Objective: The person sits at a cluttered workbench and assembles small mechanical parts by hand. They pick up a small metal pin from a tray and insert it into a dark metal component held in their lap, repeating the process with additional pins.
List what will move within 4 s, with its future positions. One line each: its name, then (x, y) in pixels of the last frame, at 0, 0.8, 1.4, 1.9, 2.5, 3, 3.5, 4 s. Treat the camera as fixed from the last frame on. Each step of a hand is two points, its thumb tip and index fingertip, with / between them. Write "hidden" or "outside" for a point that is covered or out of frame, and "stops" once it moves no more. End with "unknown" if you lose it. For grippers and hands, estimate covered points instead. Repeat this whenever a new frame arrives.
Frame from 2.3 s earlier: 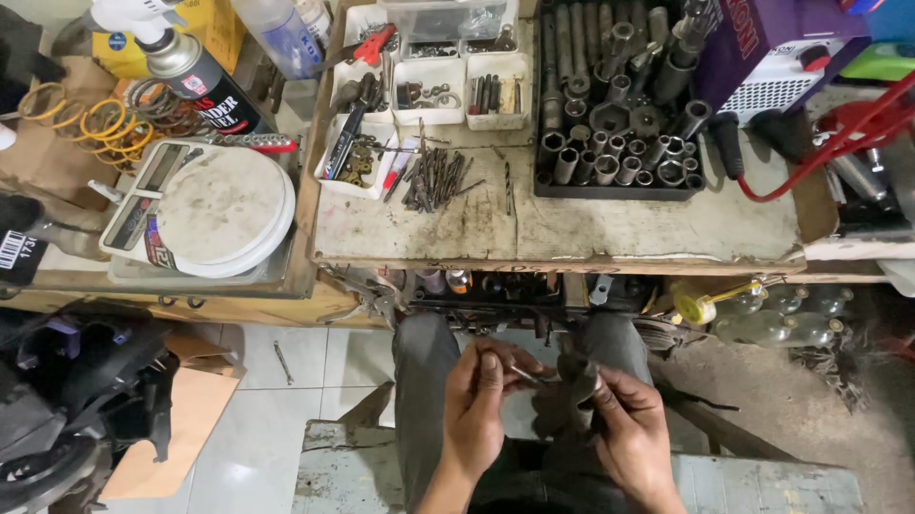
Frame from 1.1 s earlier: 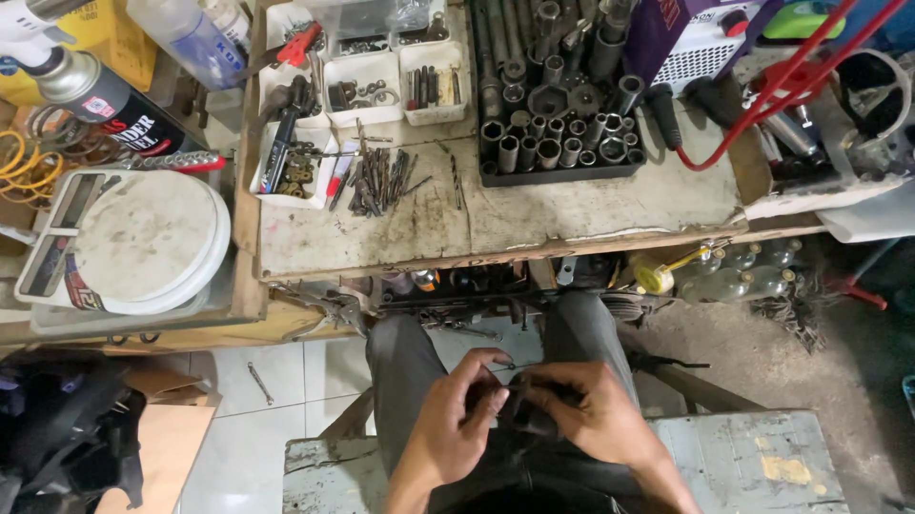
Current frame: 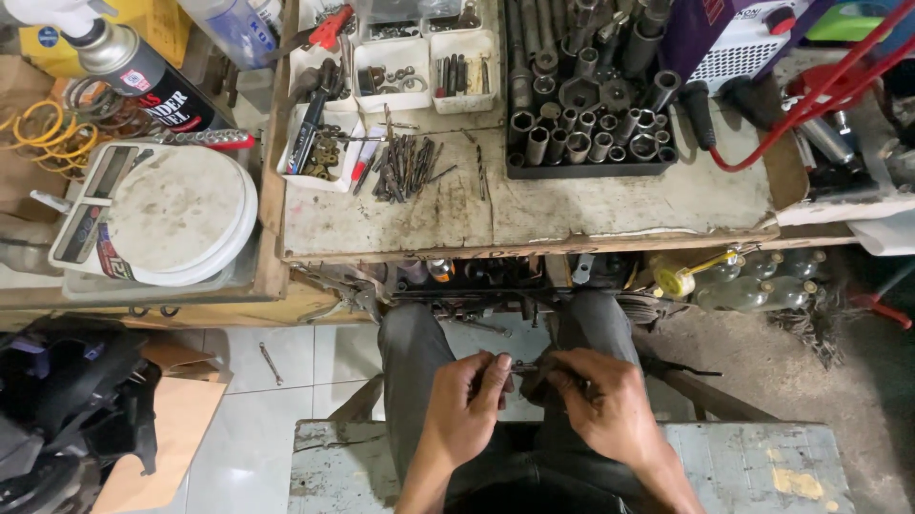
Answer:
dark grey rag: (543, 381) (552, 379) (550, 377) (553, 384) (572, 390) (584, 404) (585, 393) (570, 376)
small steel drill bit: (520, 370) (522, 363) (525, 365) (525, 372) (550, 373) (562, 378) (564, 380) (553, 374)
left hand: (507, 362)/(501, 397) (508, 356)/(499, 392) (508, 369)/(515, 376) (508, 363)/(504, 392) (531, 362)/(533, 383) (549, 384)/(557, 371) (551, 385)/(561, 377) (541, 379)/(542, 374)
right hand: (558, 379)/(549, 358) (564, 377)/(554, 358) (564, 376)/(558, 364) (556, 378)/(551, 374) (577, 390)/(568, 371) (581, 399)/(579, 375) (599, 407)/(581, 375) (582, 398)/(571, 372)

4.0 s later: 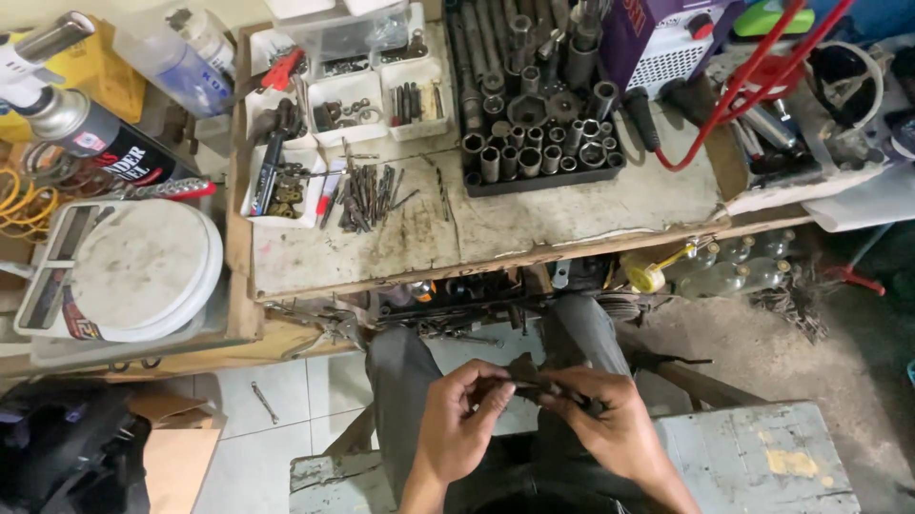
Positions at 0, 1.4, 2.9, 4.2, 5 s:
dark grey rag: (540, 384) (504, 401) (532, 377) (563, 396) (602, 394)
small steel drill bit: (523, 384) (484, 394) (482, 384) (373, 213) (380, 75)
left hand: (512, 391)/(512, 386) (475, 406)/(480, 396) (485, 397)/(482, 376) (383, 239)/(377, 226) (401, 78)/(381, 93)
right hand: (554, 404)/(540, 380) (519, 409)/(505, 387) (553, 381)/(540, 359) (587, 395)/(583, 389) (623, 389)/(621, 382)

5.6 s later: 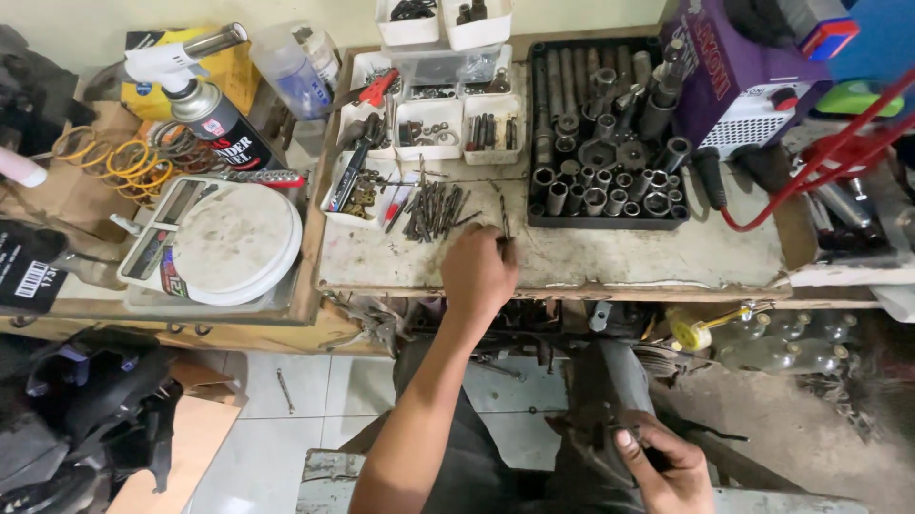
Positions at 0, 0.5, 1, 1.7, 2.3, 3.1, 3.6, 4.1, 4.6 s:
dark grey rag: (596, 440) (591, 411) (531, 450) (544, 447) (552, 454) (553, 434) (543, 437) (551, 390) (556, 410)
long twist drill bit: (505, 220) (471, 315) hidden hidden (536, 436) (534, 414) (512, 402) (499, 391) (528, 410)
left hand: (510, 246)/(500, 243) (472, 329)/(466, 324) (516, 454)/(526, 444) (531, 448)/(528, 454) (523, 446)/(532, 437) (533, 418)/(537, 411) (502, 397)/(508, 391) (494, 392)/(509, 388) (527, 420)/(529, 398)
right hand: (621, 443)/(617, 447) (624, 431)/(626, 405) (545, 467)/(529, 426) (567, 464)/(549, 428) (570, 448)/(571, 433) (573, 420)/(579, 455) (543, 447)/(551, 418) (581, 425)/(577, 391) (583, 423)/(581, 399)

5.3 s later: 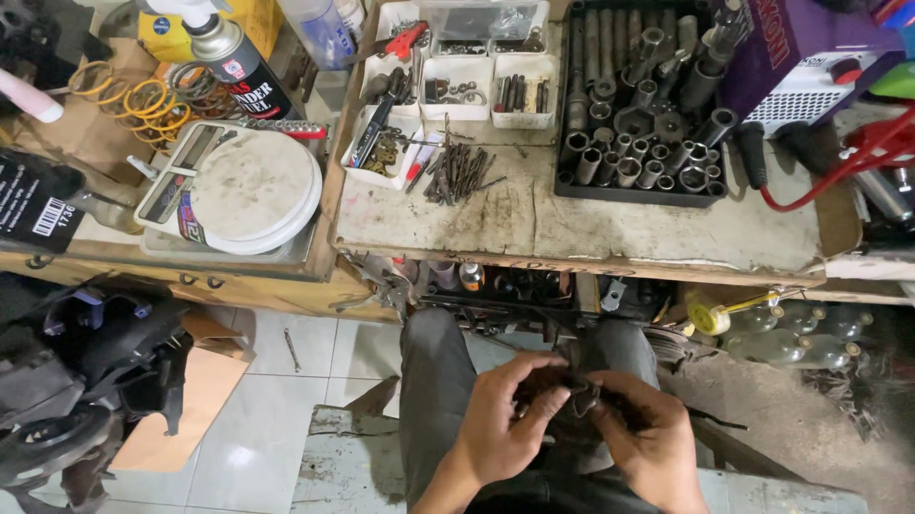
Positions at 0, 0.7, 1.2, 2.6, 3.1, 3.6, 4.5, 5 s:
dark grey rag: (578, 407) (573, 401) (574, 402) (574, 409) (573, 414) (578, 412) (621, 398) (572, 386)
long twist drill bit: (569, 391) (550, 381) (553, 380) (557, 388) (557, 392) (568, 391) (553, 375) (570, 374)
left hand: (569, 394)/(568, 369) (541, 367)/(521, 398) (547, 377)/(539, 386) (544, 393)/(536, 395) (545, 400)/(541, 396) (557, 404)/(552, 385) (527, 376)/(518, 381) (541, 373)/(536, 398)
right hand: (597, 413)/(588, 385) (601, 408)/(594, 376) (605, 403)/(596, 376) (601, 396)/(590, 403) (603, 394)/(594, 401) (605, 389)/(592, 393) (653, 376)/(631, 381) (609, 387)/(596, 420)

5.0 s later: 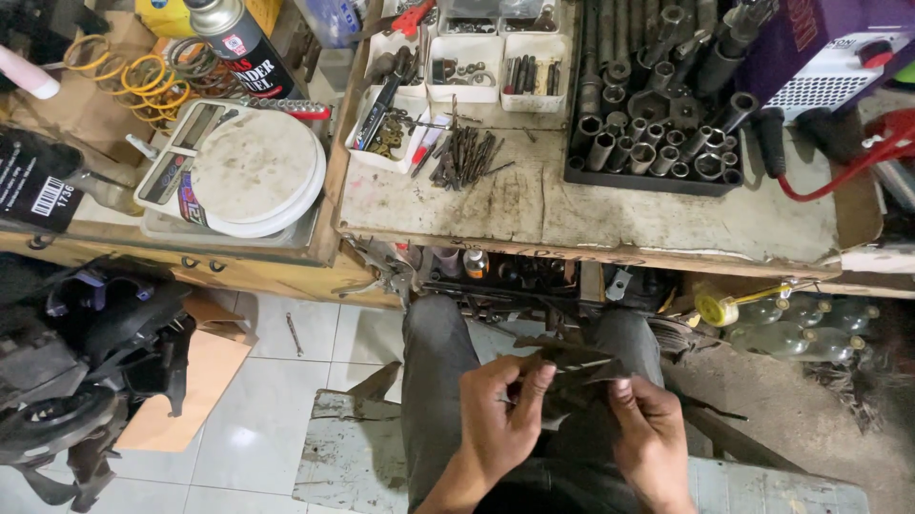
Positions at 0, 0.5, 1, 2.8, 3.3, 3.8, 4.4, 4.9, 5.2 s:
dark grey rag: (579, 378) (564, 374) (574, 412) hidden hidden (649, 392) (595, 370) (590, 361) (589, 363)
long twist drill bit: (579, 367) (606, 375) (568, 376) hidden hidden hidden hidden hidden hidden
short dark drill bit: hidden hidden hidden hidden hidden hidden (560, 373) (555, 354) (552, 342)
left hand: (550, 366)/(544, 391) (582, 390)/(561, 420) (579, 386)/(570, 375) (551, 71)/(535, 72) (493, 179)/(494, 167) (504, 198)/(503, 187) (565, 387)/(579, 374) (568, 363)/(584, 349) (579, 343)/(577, 367)
right hand: (617, 380)/(603, 412) (584, 402)/(572, 382) (576, 415)/(573, 415) unknown

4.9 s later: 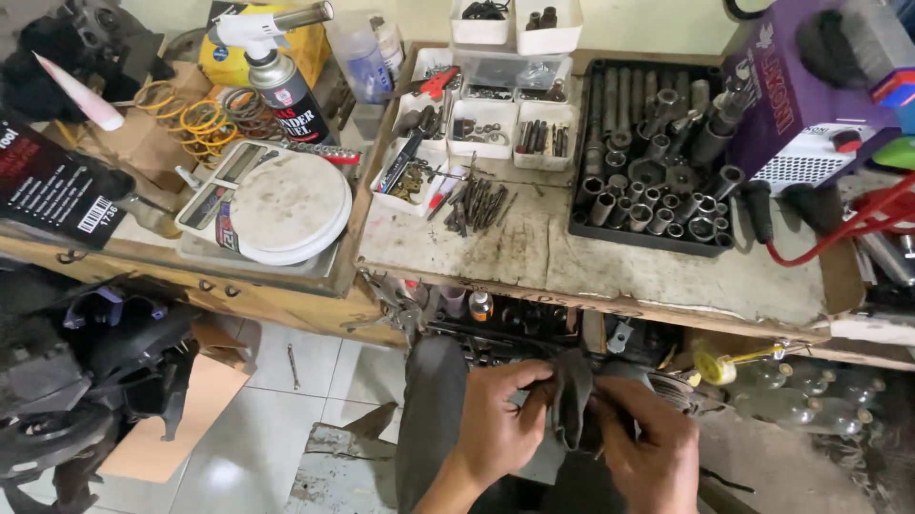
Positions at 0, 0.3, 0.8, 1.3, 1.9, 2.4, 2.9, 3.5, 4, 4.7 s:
dark grey rag: (573, 397) (572, 398) (608, 395) (572, 386) (573, 407) (582, 404) (586, 404) (572, 404) (561, 407) (588, 405)
short dark drill bit: (538, 385) (536, 373) (531, 353) hidden hidden hidden (546, 378) (560, 396) (563, 397) (567, 398)
left hand: (549, 393)/(564, 379) (558, 373)/(556, 395) (525, 361)/(535, 349) (551, 396)/(557, 342) (557, 402)/(567, 365) (567, 400)/(576, 384) (536, 368)/(524, 404) (557, 409)/(569, 395) (557, 391)/(564, 389) (553, 405)/(572, 392)
right hand: (603, 415)/(596, 386) (601, 413)/(595, 392) (634, 406)/(631, 383) (597, 411)/(587, 367) (589, 412)/(585, 384) (601, 412)/(593, 393) (613, 424)/(600, 392) (589, 425)/(584, 400) (576, 429)/(571, 411) (600, 416)/(597, 397)

